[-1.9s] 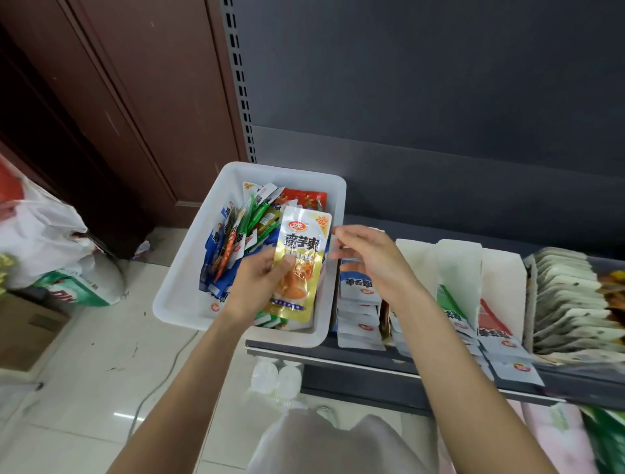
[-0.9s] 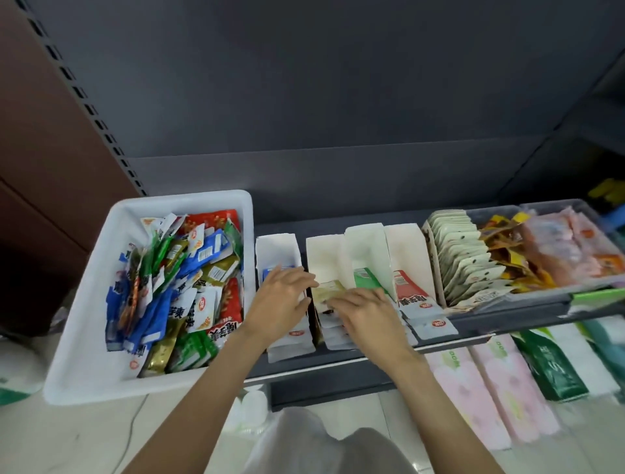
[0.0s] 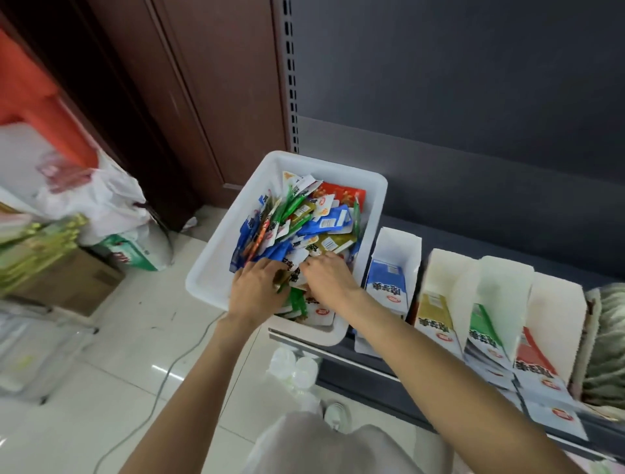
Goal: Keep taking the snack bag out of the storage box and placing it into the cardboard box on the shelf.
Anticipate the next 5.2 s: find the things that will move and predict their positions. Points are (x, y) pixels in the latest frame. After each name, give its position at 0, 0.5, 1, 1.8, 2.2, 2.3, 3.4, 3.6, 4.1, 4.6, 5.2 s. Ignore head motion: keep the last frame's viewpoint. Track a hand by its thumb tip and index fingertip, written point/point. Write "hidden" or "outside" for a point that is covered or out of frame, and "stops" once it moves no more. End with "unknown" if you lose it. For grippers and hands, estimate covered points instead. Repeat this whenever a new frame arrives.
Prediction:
gold snack bag: (290, 271) (324, 269) (344, 253) (442, 318) (435, 316) stops
blue snack bag: hidden hidden hidden hidden hidden hidden (312, 249) (323, 234) (379, 261) (387, 281) (391, 285)
left hand: (288, 283)/(287, 261) (319, 278)/(315, 277) (330, 267)/(341, 248) (429, 316)/(444, 309) (415, 314)/(419, 302) (370, 278)/(374, 270) (289, 235)/(298, 236) (320, 240)/(323, 234) (364, 251)/(376, 250) (362, 281)/(363, 260) (269, 250)/(270, 246)
right hand: (316, 272)/(305, 271) (345, 230)/(347, 229) (371, 250)/(385, 230) (465, 348)/(451, 317) (461, 335)/(437, 310) (437, 304)/(417, 288) (319, 246)/(321, 235) (319, 272)/(317, 255) (389, 252)/(416, 199) (405, 274)/(401, 269) (332, 251)/(322, 244)

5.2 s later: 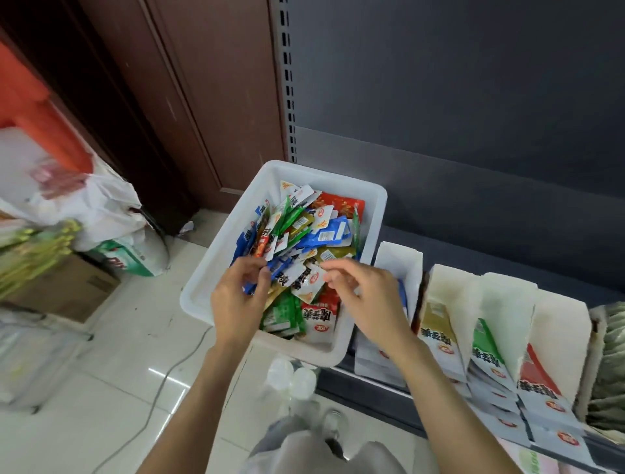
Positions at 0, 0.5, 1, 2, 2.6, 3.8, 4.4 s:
red snack bag: (264, 240) (263, 236) (283, 224) (600, 377) (551, 383) (541, 378) (541, 378)
green snack bag: hidden hidden hidden hidden hidden (281, 232) (366, 271)
left hand: (266, 267)/(267, 264) (262, 247)/(251, 255) (263, 244)/(263, 249) (530, 365)/(541, 339) (535, 350)/(530, 334) (270, 269)/(276, 224) (360, 272)/(358, 266)
right hand: (331, 271)/(320, 263) (271, 239)/(273, 229) (296, 204)/(292, 216) outside (590, 387)/(576, 371) (295, 233)/(296, 221) (394, 256)/(399, 257)

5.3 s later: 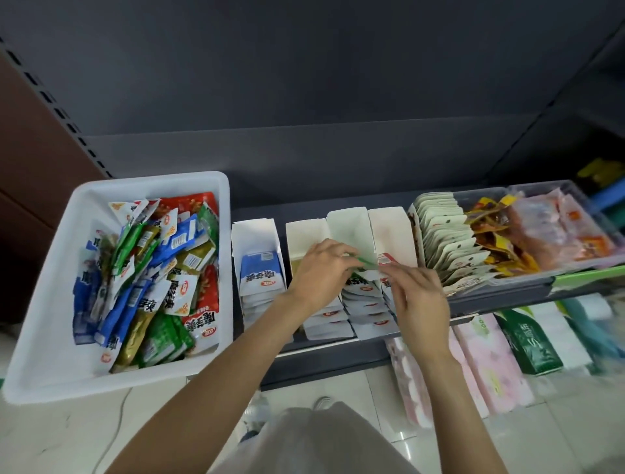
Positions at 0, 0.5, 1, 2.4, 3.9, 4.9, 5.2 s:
green snack bag: (363, 275) (350, 272) (350, 272) hidden hidden hidden hidden
green snack bag: (209, 222) (209, 222) (208, 206) (352, 265) (359, 269) stops
blue snack bag: hidden hidden hidden hidden (199, 219) (261, 268) (261, 268)
left hand: (351, 267)/(368, 257) (161, 275)/(157, 263) (139, 266)/(130, 251) (337, 274)/(356, 264) (186, 244)/(180, 225) (243, 266)/(244, 257) (150, 257)/(159, 251)
right hand: (395, 277)/(383, 263) (265, 263)/(246, 245) (206, 203)/(216, 201) (376, 296)/(361, 279) (214, 255)/(216, 247) (280, 261)/(274, 259) (250, 250)/(237, 239)

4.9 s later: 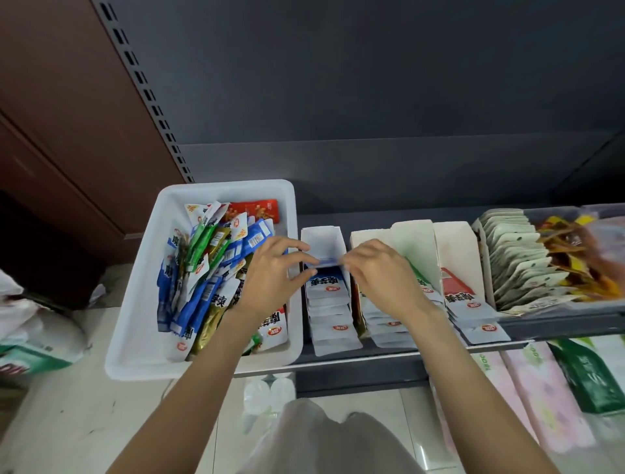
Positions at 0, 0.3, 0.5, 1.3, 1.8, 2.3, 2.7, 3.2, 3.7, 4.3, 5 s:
red snack bag: hidden hidden hidden (245, 260) (280, 267) (425, 242) (496, 275) (452, 284) (459, 291) stops
blue snack bag: hidden hidden hidden hidden hidden hidden hidden hidden hidden (243, 241) (293, 262)
left hand: (312, 270)/(314, 261) (239, 255)/(243, 250) (193, 279)/(187, 267) (225, 284)/(210, 246) (276, 272)/(274, 261) (385, 239)/(384, 221) (450, 278)/(453, 254) (433, 260)/(425, 248) (214, 286)/(204, 271) (210, 278)/(205, 261) (286, 270)/(285, 257)
right hand: (349, 267)/(343, 266) (328, 255)/(315, 244) (254, 261)/(245, 256) (261, 250)/(241, 248) (297, 233)/(299, 226) (469, 227)/(468, 228) (538, 278)/(538, 277) (482, 287)/(477, 269) (259, 261)/(245, 258) (254, 236)/(246, 237) (332, 229)/(321, 221)

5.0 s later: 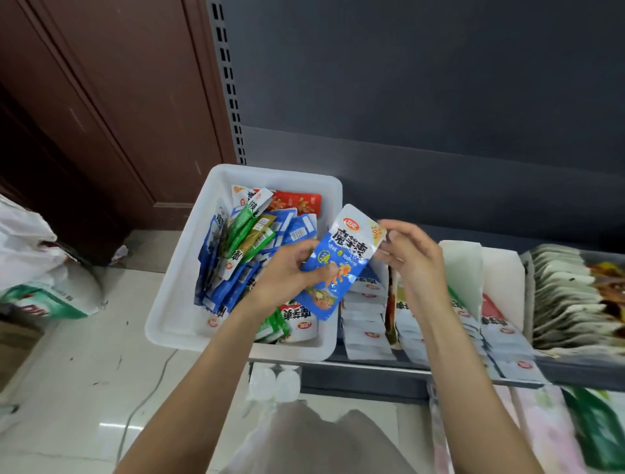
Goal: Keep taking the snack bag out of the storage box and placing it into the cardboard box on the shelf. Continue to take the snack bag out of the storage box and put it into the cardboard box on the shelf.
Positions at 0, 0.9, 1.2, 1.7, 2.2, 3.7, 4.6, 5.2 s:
blue snack bag: (339, 261) (358, 274) (361, 273) stops
gold snack bag: (250, 241) (250, 241) (250, 241) (255, 242) (282, 228) (410, 296) stops
left hand: (334, 269)/(333, 255) (343, 284)/(353, 279) (254, 259)/(256, 249) (239, 266)/(240, 256) (251, 241)/(256, 228) (388, 307)/(397, 280) (256, 253)/(253, 238) (257, 253)/(254, 237)
right hand: (387, 236)/(378, 226) (378, 282)/(366, 278) (340, 250)/(320, 242) (263, 256)/(248, 253) (299, 226)/(294, 220) (414, 316)/(416, 311) (273, 251)/(277, 220) (285, 248)/(288, 228)

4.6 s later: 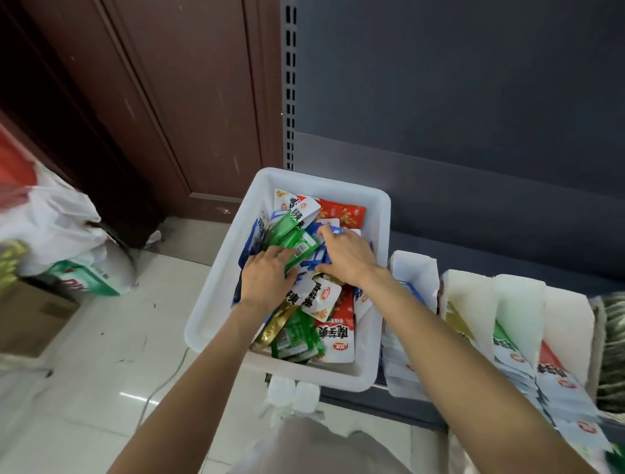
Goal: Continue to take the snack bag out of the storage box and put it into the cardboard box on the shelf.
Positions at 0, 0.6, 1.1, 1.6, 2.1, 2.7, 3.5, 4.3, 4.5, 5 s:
blue snack bag: (322, 244) (319, 252) (397, 239) (494, 336) (476, 290) (403, 300) (410, 296) stops
green snack bag: (301, 250) (301, 250) (301, 250) (301, 250) (301, 250) (301, 250) (289, 253) (367, 290) (420, 345) outside
left hand: (295, 264)/(293, 247) (297, 264)/(294, 246) (372, 257)/(379, 247) (462, 341)/(486, 322) (401, 327)/(408, 313) (401, 321)/(400, 316) (285, 273)/(288, 265) (358, 304)/(364, 273) (400, 344)/(424, 315) (520, 371)/(521, 348)
right hand: (313, 264)/(320, 232) (326, 262)/(330, 241) (408, 279)/(399, 266) (531, 330)/(542, 323) (520, 301)/(524, 305) (417, 302)/(411, 311) (311, 253)/(303, 248) (386, 305)/(410, 278) (443, 337)/(449, 311) outside

